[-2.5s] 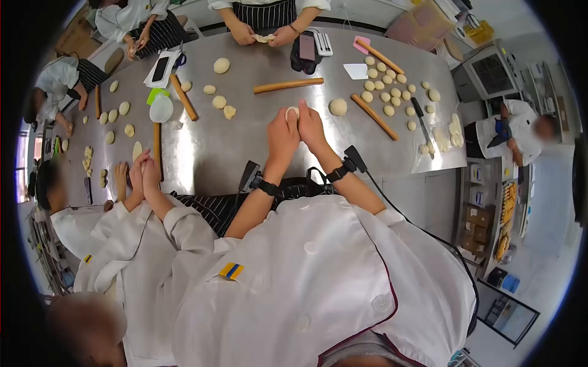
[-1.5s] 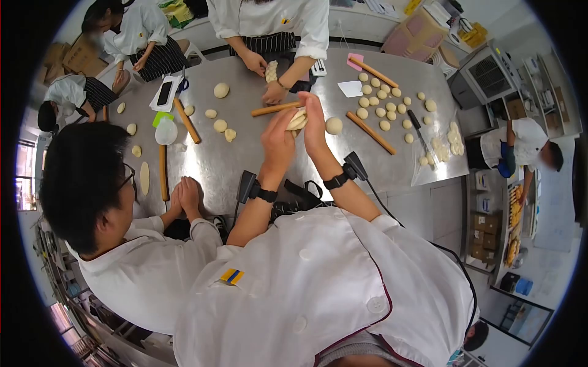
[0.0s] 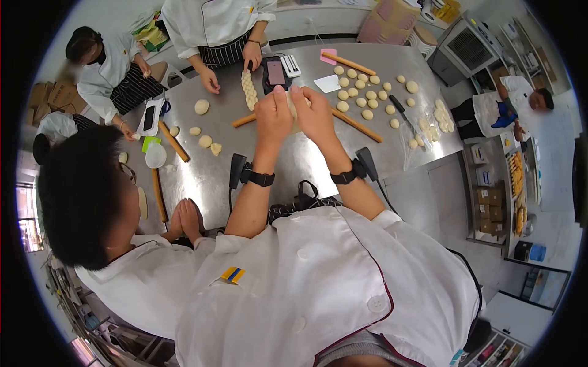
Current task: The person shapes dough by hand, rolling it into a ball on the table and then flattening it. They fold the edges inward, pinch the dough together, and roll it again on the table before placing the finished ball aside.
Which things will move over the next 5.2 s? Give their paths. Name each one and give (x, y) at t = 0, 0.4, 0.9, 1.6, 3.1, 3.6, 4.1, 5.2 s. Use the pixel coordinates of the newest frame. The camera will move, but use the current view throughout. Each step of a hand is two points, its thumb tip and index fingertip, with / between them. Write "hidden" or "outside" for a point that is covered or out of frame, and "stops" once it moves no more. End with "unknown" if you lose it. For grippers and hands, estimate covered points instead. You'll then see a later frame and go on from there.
piece of pale dough: (293, 106) (274, 102) (272, 97) (258, 105) (235, 134) (249, 132) (233, 149) (249, 118)
left hand: (282, 87)/(288, 103) (261, 102)/(272, 102) (258, 86)/(261, 91) (230, 90)/(250, 96) (221, 130)/(245, 135) (237, 135)/(254, 136) (221, 141)/(236, 138) (229, 121)/(252, 109)
right hand: (292, 89)/(289, 100) (284, 85)/(282, 97) (280, 75)/(276, 97) (265, 85)/(261, 112) (231, 127)/(235, 126) (237, 126)/(248, 131) (228, 138)/(229, 136) (263, 99)/(255, 84)

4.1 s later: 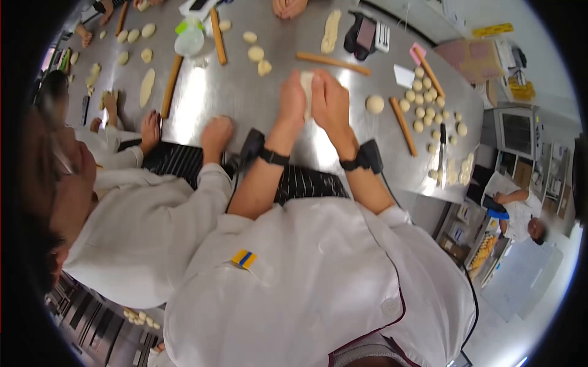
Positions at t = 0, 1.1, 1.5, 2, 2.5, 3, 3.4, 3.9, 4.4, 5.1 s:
piece of pale dough: (307, 90) (354, 76) (376, 63) (382, 71) (395, 74) (384, 74) (367, 73) (371, 74) (354, 73) (379, 112)
left hand: (294, 72)/(312, 79) (334, 65)/(357, 67) (381, 62)/(381, 51) (362, 41)/(375, 40) (392, 51)/(385, 19) (375, 51)/(392, 57) (358, 53)/(372, 49) (363, 63)/(372, 54) (336, 53)/(351, 59) (384, 87)/(389, 91)
right hand: (315, 79)/(313, 75) (389, 73)/(378, 48) (410, 75)/(402, 42) (421, 59)/(384, 43) (408, 69)/(380, 54) (410, 68)/(414, 50) (382, 66)/(373, 61) (376, 62)/(389, 44) (356, 80)/(369, 55) (402, 106)/(405, 110)

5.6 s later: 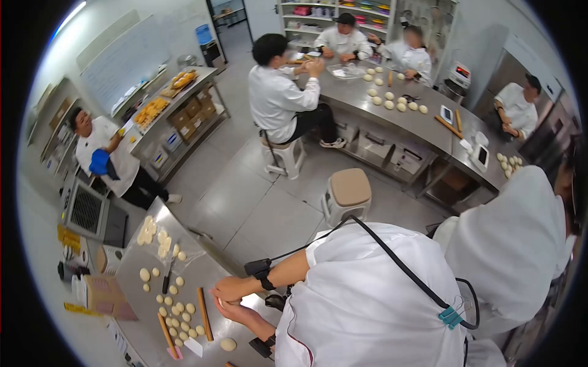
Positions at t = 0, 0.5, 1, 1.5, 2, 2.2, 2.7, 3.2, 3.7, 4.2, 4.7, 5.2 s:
piece of pale dough: (221, 302) (224, 290) (220, 282) (228, 282) (232, 278) (234, 276) (249, 276) (288, 247) (324, 219) (288, 217) (240, 214) (214, 241)
left hand: (216, 297)/(212, 290) (209, 284)/(214, 271) (217, 277)/(212, 274) (211, 282)/(220, 268) (222, 275)/(230, 267) (218, 272)/(224, 265) (233, 267)/(247, 260) (274, 226)/(283, 221) (317, 201)/(329, 204) (332, 182)/(332, 180) (222, 193)/(229, 183) (200, 234)/(205, 221)
right hand: (212, 294)/(226, 297) (210, 284)/(218, 281) (213, 275)/(224, 278) (218, 276)/(223, 274) (226, 276)/(242, 282) (230, 277)/(241, 277) (241, 272)/(238, 271) (277, 227)/(286, 231) (320, 203)/(323, 207) (327, 178)/(317, 182) (232, 201)/(221, 177) (206, 229)/(186, 226)

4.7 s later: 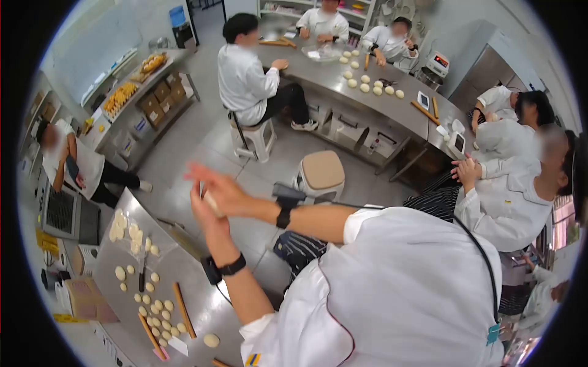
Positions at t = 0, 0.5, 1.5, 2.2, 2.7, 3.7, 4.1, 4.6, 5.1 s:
piece of pale dough: (212, 202) (186, 234) hidden (178, 323) (185, 356) outside outside outside outside
left hand: (192, 179)/(199, 169) (170, 227)/(175, 212) (182, 216)/(188, 199) (173, 336)/(168, 327) (182, 366)/(175, 355) outside outside outside outside
right hand: (203, 188)/(190, 161) (177, 221)/(155, 219) (182, 216)/(172, 207) (174, 336)/(170, 333) (177, 359)/(173, 365) outside outside outside outside

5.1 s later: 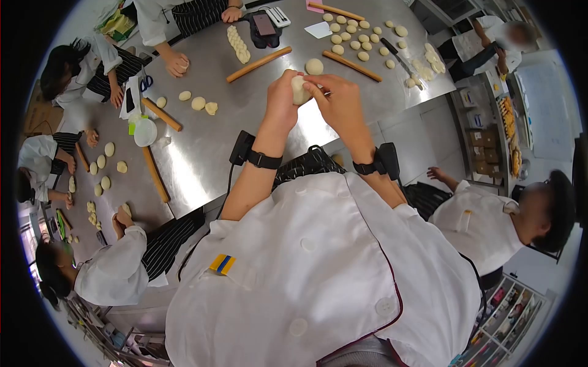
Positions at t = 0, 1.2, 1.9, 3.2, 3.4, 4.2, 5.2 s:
piece of pale dough: (300, 90) (377, 133) (386, 157) (408, 208) (405, 192) (306, 86) (284, 109)
left hand: (296, 71)/(303, 73) (382, 123)/(387, 135) (394, 152)/(392, 161) (415, 204)/(410, 210) (413, 183)/(410, 191) (298, 72)/(309, 78) (274, 98)/(280, 97)
right hand: (305, 89)/(305, 80) (374, 143)/(374, 146) (380, 165)/(380, 167) (410, 215)/(412, 214) (411, 199)/(410, 202) (314, 82)/(310, 78) (282, 100)/(276, 103)

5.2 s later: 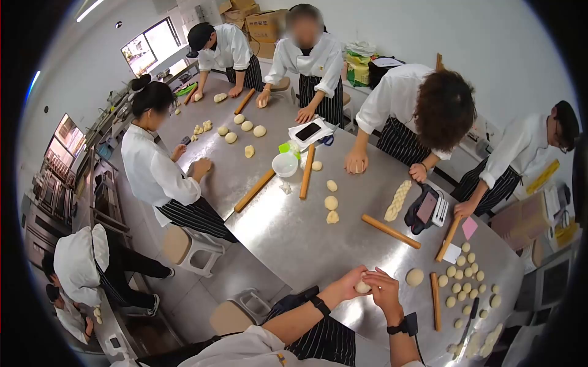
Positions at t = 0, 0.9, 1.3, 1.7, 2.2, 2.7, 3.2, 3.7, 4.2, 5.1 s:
piece of pale dough: (363, 285) (328, 260) (331, 261) (338, 264) (346, 256) (351, 261) (346, 255) (350, 262) (344, 275) (323, 304)
left hand: (368, 270)/(371, 274) (330, 248)/(336, 250) (330, 249)/(337, 251) (340, 254)/(343, 254) (338, 244)/(349, 247) (352, 251)/(360, 251) (350, 241)/(361, 242) (353, 249)/(365, 251) (349, 263)/(358, 268) (332, 292)/(339, 298)
right hand: (370, 281)/(364, 277) (330, 261)/(331, 252) (334, 260)/(337, 254) (344, 261)/(351, 254) (358, 251)/(365, 241) (362, 250)/(363, 243) (358, 245)/(360, 230) (371, 253)/(374, 243) (354, 276)/(355, 281) (336, 305)/(334, 302)

